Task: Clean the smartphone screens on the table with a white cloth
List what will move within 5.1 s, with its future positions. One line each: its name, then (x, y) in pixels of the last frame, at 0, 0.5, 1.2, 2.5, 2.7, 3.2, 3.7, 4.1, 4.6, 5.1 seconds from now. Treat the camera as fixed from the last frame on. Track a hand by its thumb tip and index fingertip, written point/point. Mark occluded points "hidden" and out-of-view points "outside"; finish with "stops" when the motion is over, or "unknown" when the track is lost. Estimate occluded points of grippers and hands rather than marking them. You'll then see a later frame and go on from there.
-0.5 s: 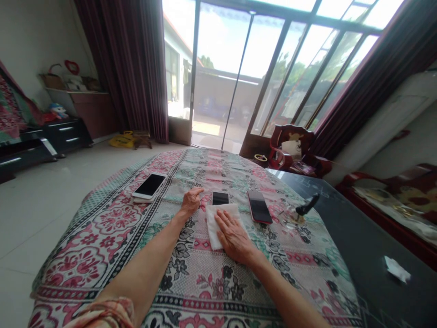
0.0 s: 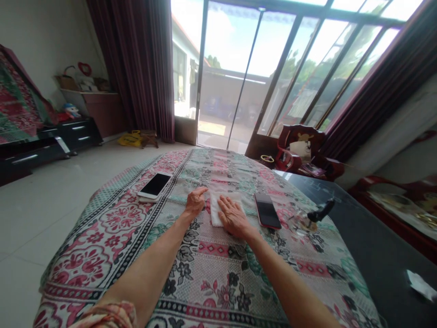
white cloth: (223, 210) (224, 202) (227, 236) (231, 195) (233, 200) (229, 209) (228, 209) (231, 200) (238, 213) (233, 225)
right hand: (219, 211)/(218, 200) (219, 203)/(221, 193) (221, 227)/(218, 215) (231, 190)/(234, 183) (223, 193)/(221, 194) (223, 211)/(217, 206) (221, 207)/(215, 200) (223, 199)/(222, 191) (226, 214)/(226, 203) (222, 227)/(220, 213)

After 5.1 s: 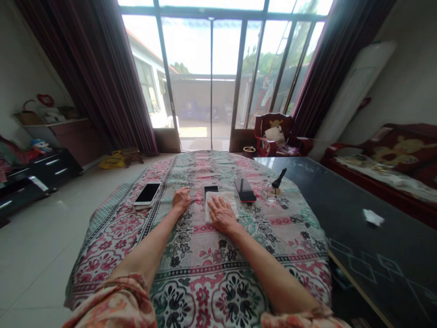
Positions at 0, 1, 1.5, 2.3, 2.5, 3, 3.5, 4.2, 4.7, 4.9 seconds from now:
white cloth: (219, 208) (209, 199) (202, 201) (200, 194) (200, 206) (204, 195) (202, 189) (204, 199) (203, 183) (202, 185)
right hand: (210, 211)/(208, 201) (217, 198)/(214, 192) (221, 189)/(217, 187) (225, 189)/(220, 187) (227, 188)/(222, 185) (229, 188)/(224, 187) (228, 189)/(223, 188) (227, 189)/(221, 188) (217, 193)/(212, 194) (212, 196)/(208, 198)

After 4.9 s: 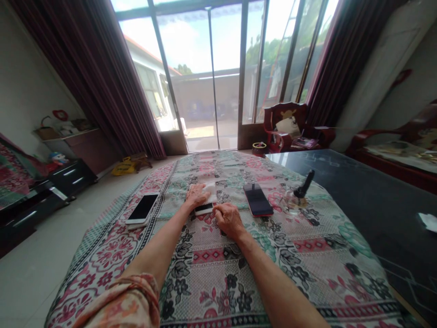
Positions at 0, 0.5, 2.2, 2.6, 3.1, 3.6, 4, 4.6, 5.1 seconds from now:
white cloth: (206, 194) (201, 216) (201, 198) (204, 198) (203, 204) (195, 197) (194, 199) (194, 215) (192, 199)
white smartphone with black screen: (204, 205) hidden (198, 218) (199, 215) (202, 216) (199, 212) (199, 212) (200, 208) (198, 208)
left hand: (208, 193)/(205, 186) (205, 219)/(202, 203) (204, 200)/(204, 193) (205, 200)/(206, 194) (206, 205)/(203, 197) (198, 197)/(200, 191) (193, 200)/(196, 197) (191, 216)/(193, 215) (194, 194)/(195, 199)
right hand: (216, 211)/(211, 214) (228, 201)/(222, 202) (203, 231)/(211, 232) (205, 225)/(211, 229) (205, 225)/(210, 230) (209, 218)/(208, 210) stops

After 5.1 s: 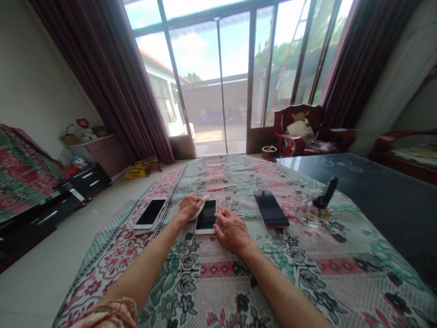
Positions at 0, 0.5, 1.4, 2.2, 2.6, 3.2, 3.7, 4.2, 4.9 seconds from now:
white cloth: (200, 205) (201, 221) (200, 205) (201, 211) (202, 203) (203, 223) (202, 205) (209, 224) (207, 201)
left hand: (202, 200)/(203, 204) (199, 221)/(203, 222) (202, 203)/(202, 207) (200, 211)/(201, 214) (204, 200)/(203, 205) (201, 222)/(204, 224) (205, 198)/(204, 204) (207, 226)/(210, 227) (209, 197)/(208, 203)
right hand: (215, 224)/(214, 215) (215, 225)/(214, 216) (210, 235)/(215, 215) (209, 236)/(214, 216) (210, 235)/(216, 220) (214, 235)/(216, 224) (214, 233)/(216, 223) (216, 232)/(219, 227) (216, 231)/(216, 225)

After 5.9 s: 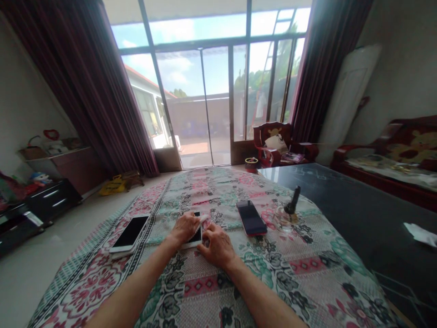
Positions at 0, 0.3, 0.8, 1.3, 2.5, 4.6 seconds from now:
white cloth: (194, 213) (195, 212) (185, 221) (187, 235) (189, 226) hidden

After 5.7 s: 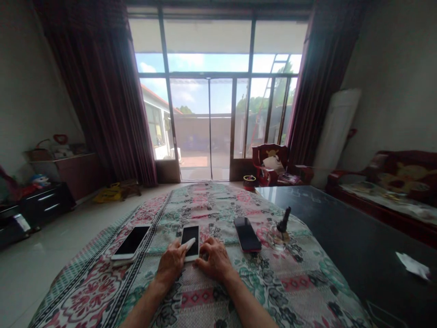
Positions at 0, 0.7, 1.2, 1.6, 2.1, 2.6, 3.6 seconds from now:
white cloth: (188, 244) (189, 223) (188, 232) (186, 247) (188, 230) (189, 223) (194, 221)
left hand: (186, 248)/(189, 245) (188, 223)/(188, 228) (186, 236)/(188, 238) (184, 251)/(187, 251) (188, 230)/(188, 236) (189, 224)/(188, 230) (197, 222)/(194, 228)

